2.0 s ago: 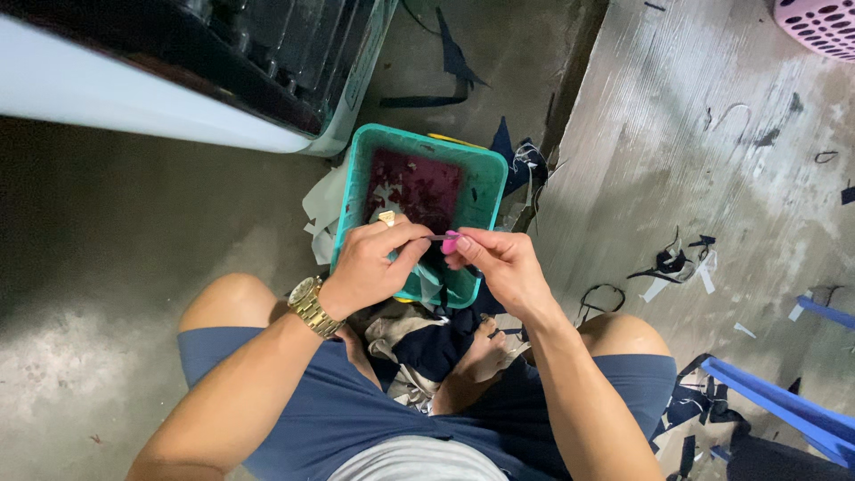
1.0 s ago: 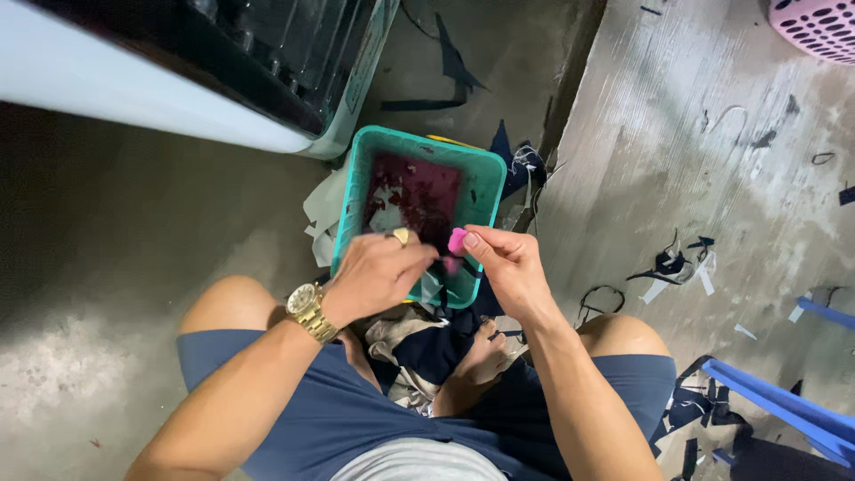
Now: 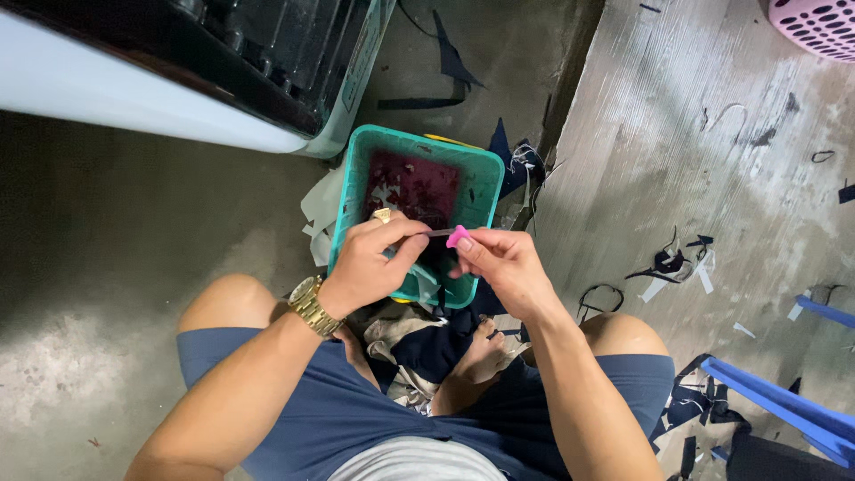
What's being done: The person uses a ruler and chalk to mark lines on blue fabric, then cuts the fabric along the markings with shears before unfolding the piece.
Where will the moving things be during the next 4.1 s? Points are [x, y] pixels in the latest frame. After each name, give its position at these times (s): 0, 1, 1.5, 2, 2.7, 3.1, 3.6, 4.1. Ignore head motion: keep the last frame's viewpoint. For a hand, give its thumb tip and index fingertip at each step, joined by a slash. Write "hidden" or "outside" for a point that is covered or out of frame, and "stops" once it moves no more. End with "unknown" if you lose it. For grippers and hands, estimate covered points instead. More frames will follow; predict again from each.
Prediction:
pink tailor's chalk: [457, 237] [456, 235] [452, 234] [455, 234] [448, 248] [444, 249] [547, 272] hidden
small metal blade: [440, 232] [442, 246] [439, 234] [444, 248] [433, 231] [438, 252] [443, 225] hidden
left hand: [426, 232]/[430, 233] [427, 240]/[436, 248] [424, 231]/[436, 234] [430, 242]/[438, 248] [412, 235]/[422, 229] [417, 251]/[427, 247] [413, 256]/[423, 212] unknown
right hand: [460, 241]/[449, 238] [466, 230]/[461, 219] [461, 230]/[457, 219] [464, 231]/[463, 220] [459, 236]/[447, 238] [455, 240]/[444, 241] [561, 271]/[538, 263] unknown

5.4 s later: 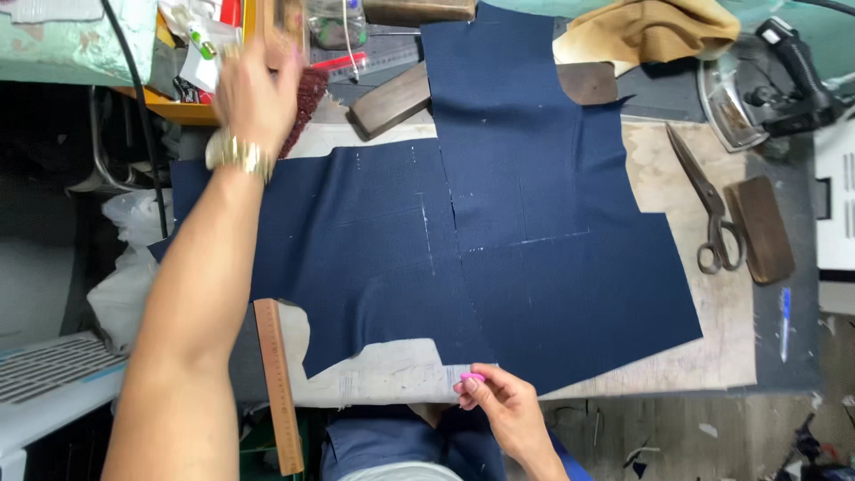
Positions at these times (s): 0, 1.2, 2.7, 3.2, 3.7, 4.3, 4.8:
pink tailor's chalk: [469, 382] [607, 315] [749, 272] [744, 318] [740, 364] stops
clear plastic ruler: [378, 63] hidden [660, 291] [671, 270] [674, 263] stops
left hand: [293, 49]/[275, 61] [389, 62]/[385, 73] [657, 288]/[673, 275] [694, 300]/[684, 261] [697, 288]/[684, 246] stops
right hand: [470, 383]/[465, 371] [609, 316]/[606, 310] [743, 273]/[739, 262] [772, 341]/[761, 339] [734, 364]/[730, 357] [744, 365]/[731, 357] [738, 362]/[724, 352]

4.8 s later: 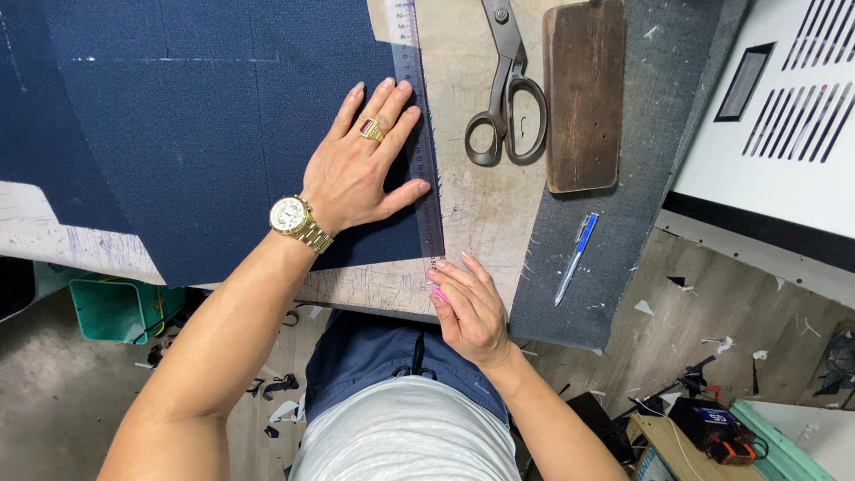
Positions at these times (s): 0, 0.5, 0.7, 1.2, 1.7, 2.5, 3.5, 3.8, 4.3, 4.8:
pink tailor's chalk: [440, 294] [439, 292] [440, 292] [437, 292] [464, 137] [426, 54] [436, 198] [447, 280] [504, 279] [504, 279]
clear plastic ruler: [421, 138] [421, 138] [421, 138] [417, 138] [414, 142] [410, 141] [412, 140] [413, 141] [469, 235] [467, 242]
large tailor's shears: [508, 43] [508, 43] [508, 43] [508, 43] [508, 43] [508, 43] [508, 43] [508, 43] [501, 0] [469, 124]
left hand: [429, 182]/[418, 110] [426, 183]/[417, 111] [427, 182]/[417, 110] [430, 231]/[416, 110] [425, 235]/[413, 112] [422, 231]/[412, 113] [426, 230]/[413, 108] [429, 231]/[413, 109] [468, 294]/[484, 254] [376, 255]/[374, 241]
right hand: [437, 294]/[430, 278] [437, 293]/[430, 277] [438, 291]/[429, 276] [435, 291]/[428, 277] [463, 144]/[453, 131] [433, 53]/[430, 47] [435, 201]/[438, 216] [446, 279]/[453, 302] [498, 87]/[487, 49] [469, 169]/[477, 177]

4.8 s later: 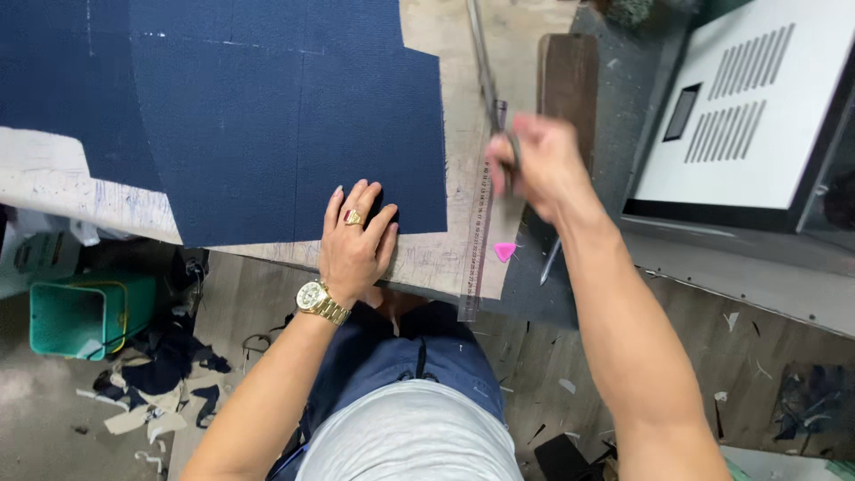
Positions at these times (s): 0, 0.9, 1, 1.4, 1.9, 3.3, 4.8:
large tailor's shears: [490, 100] [467, 309] [466, 307] [462, 309] [460, 307] [456, 306] [457, 277]
left hand: [395, 221]/[396, 206] [431, 228]/[435, 229] stops
right hand: [488, 137]/[493, 145] [465, 358]/[457, 360] [460, 355]/[455, 356] [447, 352]/[449, 351] [444, 352]/[448, 346] [438, 351]/[445, 354] [439, 325]/[446, 322]

